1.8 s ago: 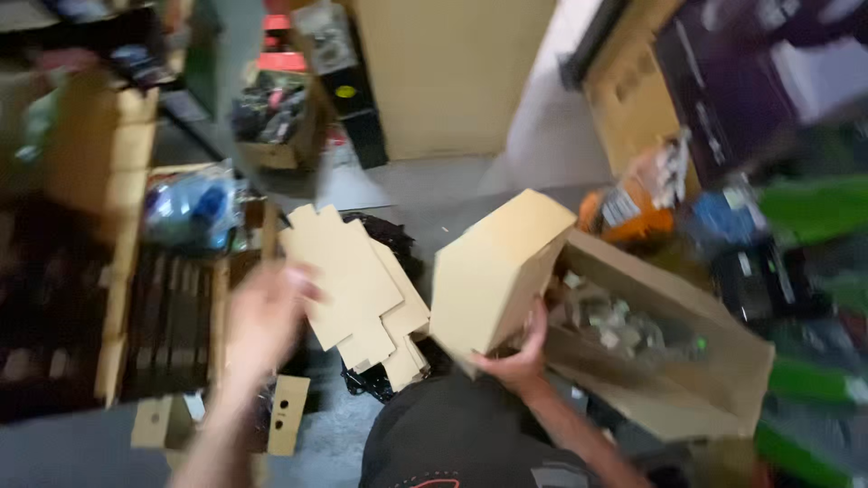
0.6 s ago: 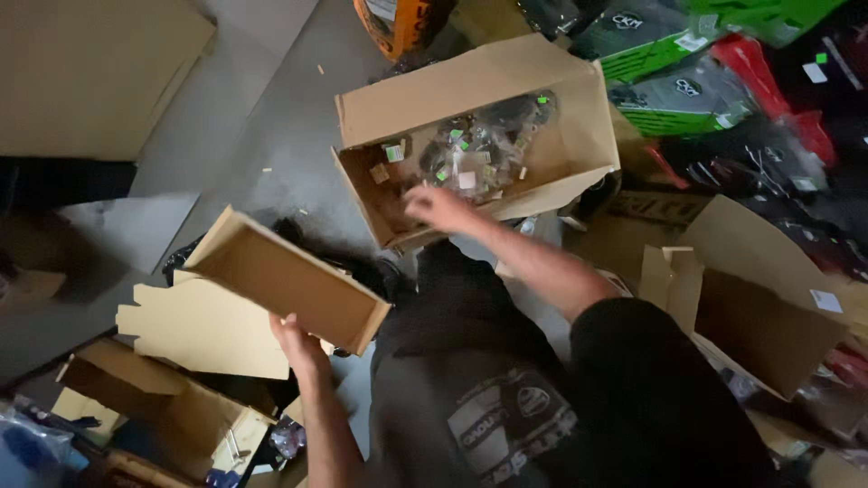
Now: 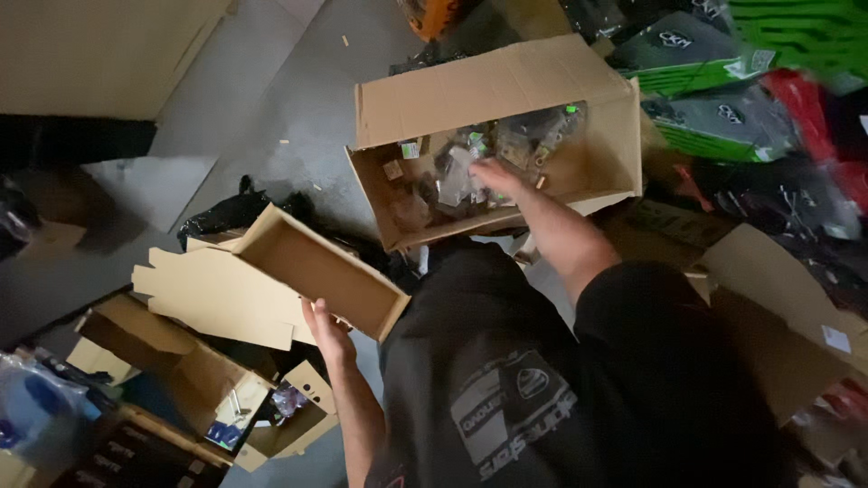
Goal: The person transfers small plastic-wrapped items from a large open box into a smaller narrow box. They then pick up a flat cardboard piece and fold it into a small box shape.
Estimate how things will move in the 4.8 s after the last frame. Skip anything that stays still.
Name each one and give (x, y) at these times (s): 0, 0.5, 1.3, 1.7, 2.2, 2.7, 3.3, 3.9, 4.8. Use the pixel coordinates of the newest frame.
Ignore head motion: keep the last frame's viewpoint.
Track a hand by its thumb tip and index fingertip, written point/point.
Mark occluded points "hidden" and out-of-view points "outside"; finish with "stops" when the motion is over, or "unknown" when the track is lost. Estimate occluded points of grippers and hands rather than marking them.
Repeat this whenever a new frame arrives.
small narrow cardboard box: (321, 272) (332, 269) (337, 256) (338, 259) (351, 251) (354, 251) (351, 258) (348, 255) (345, 265)
crumpled clear plastic bag: (457, 176) (409, 184) stops
left hand: (319, 300)/(302, 299) (333, 295)/(312, 287) (347, 283)/(336, 265) (340, 285)/(336, 269) (367, 289)/(351, 261) (372, 283)/(349, 263) (363, 280)/(338, 273) (360, 282)/(340, 273) (359, 288)/(336, 282)
right hand: (461, 178)/(463, 186) (452, 181)/(459, 153) (466, 167)/(473, 146) (536, 176)/(531, 157) (494, 150)/(488, 127) (541, 187)/(550, 181) (492, 139)/(501, 141) (434, 173)/(431, 163) (487, 136)/(498, 140)

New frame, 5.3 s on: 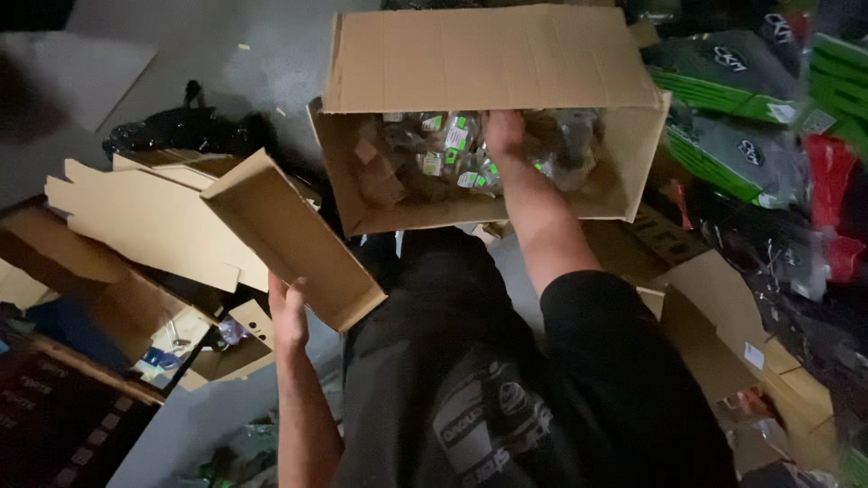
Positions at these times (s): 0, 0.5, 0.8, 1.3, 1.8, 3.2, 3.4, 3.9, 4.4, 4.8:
small narrow cardboard box: (293, 240) (359, 207) (349, 217) (338, 236) (335, 244) (330, 250) (331, 256) (334, 249) (347, 228) (331, 236)
small brass metal parts: hidden (382, 218) (347, 154) hidden hidden hidden hidden hidden (333, 165) (309, 178)
left hand: (316, 278)/(283, 249) (361, 246)/(332, 210) (356, 262)/(333, 223) (350, 279)/(326, 246) (347, 286)/(326, 258) (339, 294)/(336, 268) (342, 298)/(337, 271) (342, 291)/(337, 264) (358, 275)/(329, 236) (338, 283)/(320, 245)
right hand: (485, 122)/(489, 127) (389, 234)/(393, 215) (477, 144)/(490, 142) (497, 108)/(516, 101) (474, 108)/(485, 117) (478, 107)/(484, 112) (470, 93)/(494, 102) (453, 95)/(463, 107) (373, 286)/(358, 232) (391, 219)/(387, 210)

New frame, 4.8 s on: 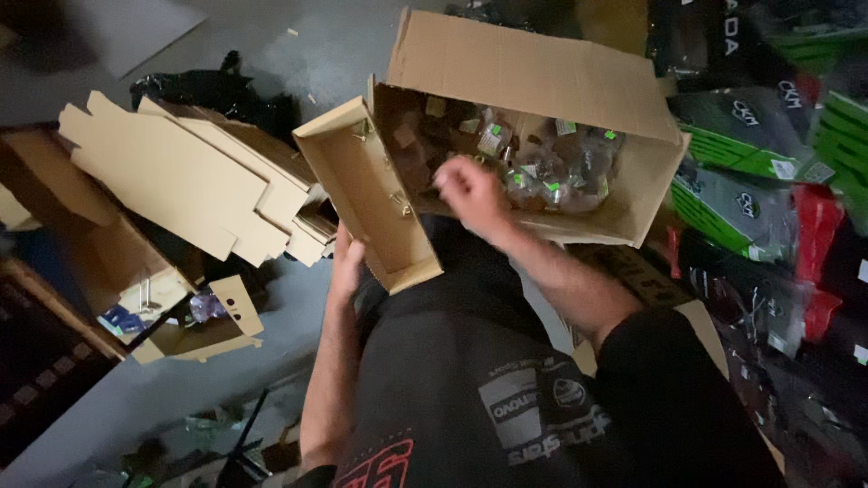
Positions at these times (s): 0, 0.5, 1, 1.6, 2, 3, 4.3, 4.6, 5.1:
small narrow cardboard box: (368, 194) (347, 208) (345, 202) (335, 216) (336, 217) (339, 219) (336, 219) (342, 216) (344, 208)
clear plastic parts bag with green stickers: hidden hidden hidden hidden (501, 134) (491, 137) (437, 164) (448, 155) (412, 211)
small brass metal parts: (362, 133) (329, 155) (328, 150) hidden hidden hidden (318, 166) (327, 162) (330, 155)
small brass metal parts: (401, 205) hidden hidden hidden hidden hidden hidden hidden (382, 222)
crumpled clear plastic bag: (411, 153) (411, 153) (411, 153) (416, 174) hidden hidden hidden hidden hidden
left hand: (367, 239)/(352, 203) (354, 253)/(348, 226) (353, 248)/(352, 227) (341, 250)/(338, 233) (339, 255)/(343, 244) (343, 261)/(341, 244) (342, 259)/(340, 242) (350, 258)/(346, 235) (353, 247)/(332, 223)
right hand: (435, 185)/(431, 176) (434, 148)/(424, 136) (555, 154)/(576, 146) (425, 183)/(424, 173) (502, 117)/(515, 128) (499, 127)/(486, 137) (442, 159)/(433, 161) (464, 146)/(444, 151) (424, 209)/(424, 208)

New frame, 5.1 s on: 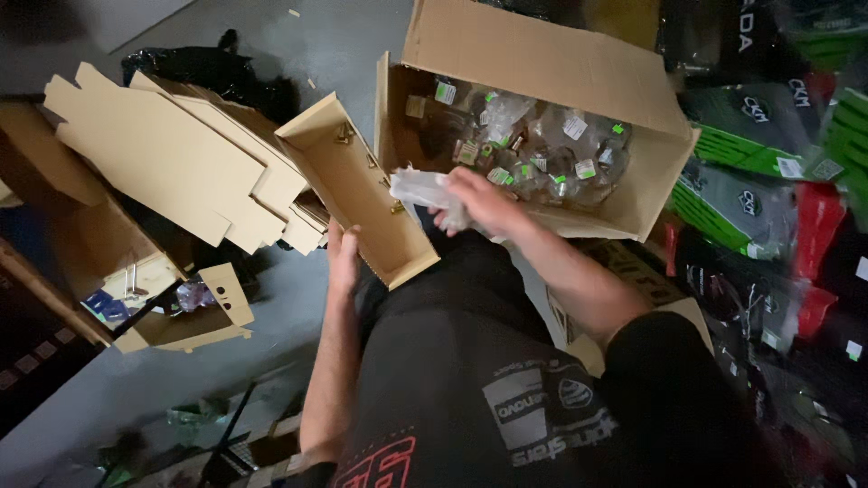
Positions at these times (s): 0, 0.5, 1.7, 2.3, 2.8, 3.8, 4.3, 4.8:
small narrow cardboard box: (357, 190) (360, 189) (351, 189) (339, 215) (328, 227) (319, 220) (325, 221) (329, 226)
clear plastic parts bag with green stickers: (429, 194) (388, 225) (368, 240) (345, 230) (336, 238) (330, 233) (334, 233) (337, 236)
left hand: (366, 230)/(342, 205) (377, 230)/(339, 209) (357, 234)/(338, 203) (342, 255)/(332, 228) (336, 265)/(336, 248) (329, 259)/(328, 240) (335, 258)/(324, 233) (336, 264)/(326, 242)
right hand: (442, 192)/(441, 192) (399, 270)/(384, 209) (395, 281)/(355, 264) (435, 124)/(440, 105) (448, 97)/(455, 98) (431, 113)/(441, 116) (428, 105)/(433, 110) (430, 100)/(440, 85)

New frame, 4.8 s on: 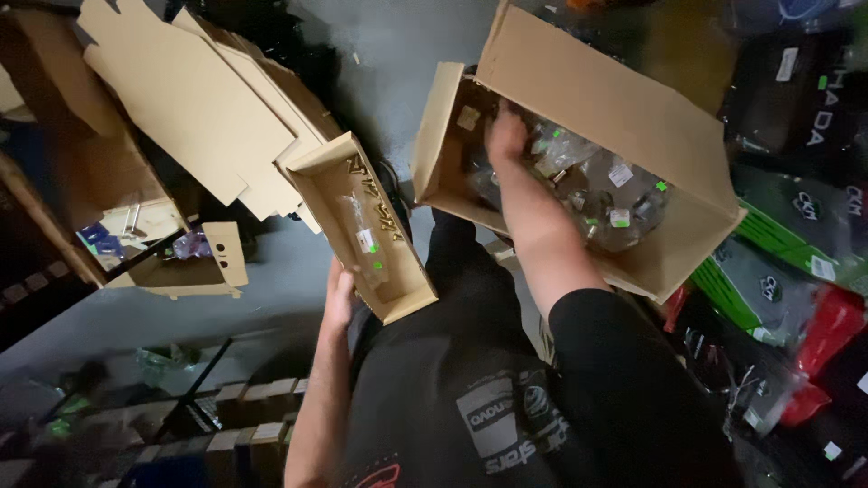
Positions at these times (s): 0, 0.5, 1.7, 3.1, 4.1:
small narrow cardboard box: (361, 228) (370, 221) (379, 235) (368, 248) (376, 232)
clear plastic parts bag with green stickers: (366, 240) (371, 234) (391, 243) (382, 254) (394, 235)
left hand: (361, 270)/(354, 242) (370, 259)/(352, 230) (374, 280)/(372, 246) (364, 291)/(365, 263) (379, 273)/(382, 249)
right hand: (487, 119)/(501, 105) (416, 227)/(411, 225) (481, 85)/(480, 77) (469, 104)/(481, 101) (499, 175)/(510, 133)

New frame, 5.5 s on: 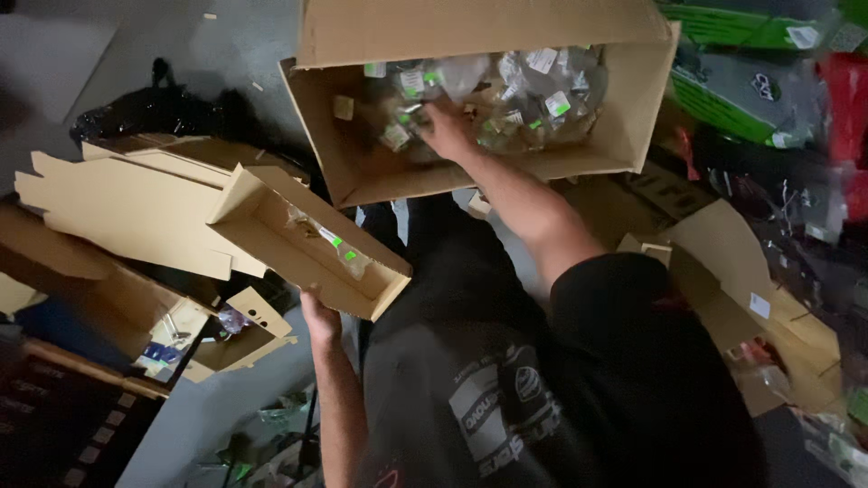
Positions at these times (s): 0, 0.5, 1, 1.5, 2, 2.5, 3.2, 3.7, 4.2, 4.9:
left hand: (313, 282)/(316, 264) (319, 281)/(322, 265) (316, 276)/(320, 260) (312, 282)/(315, 273) (309, 280)/(314, 273) (310, 284)/(315, 276) (318, 288)/(317, 271) (317, 283)/(317, 263) (332, 289)/(328, 265) (331, 281)/(312, 252)
right hand: (409, 134)/(412, 116) (507, 93)/(487, 50) (481, 74)/(486, 78) (426, 148)/(461, 124) (462, 109)/(470, 108) (469, 128)/(472, 138) (460, 124)/(461, 116) (447, 122)/(451, 127) (437, 124)/(444, 118) (371, 223)/(358, 209)

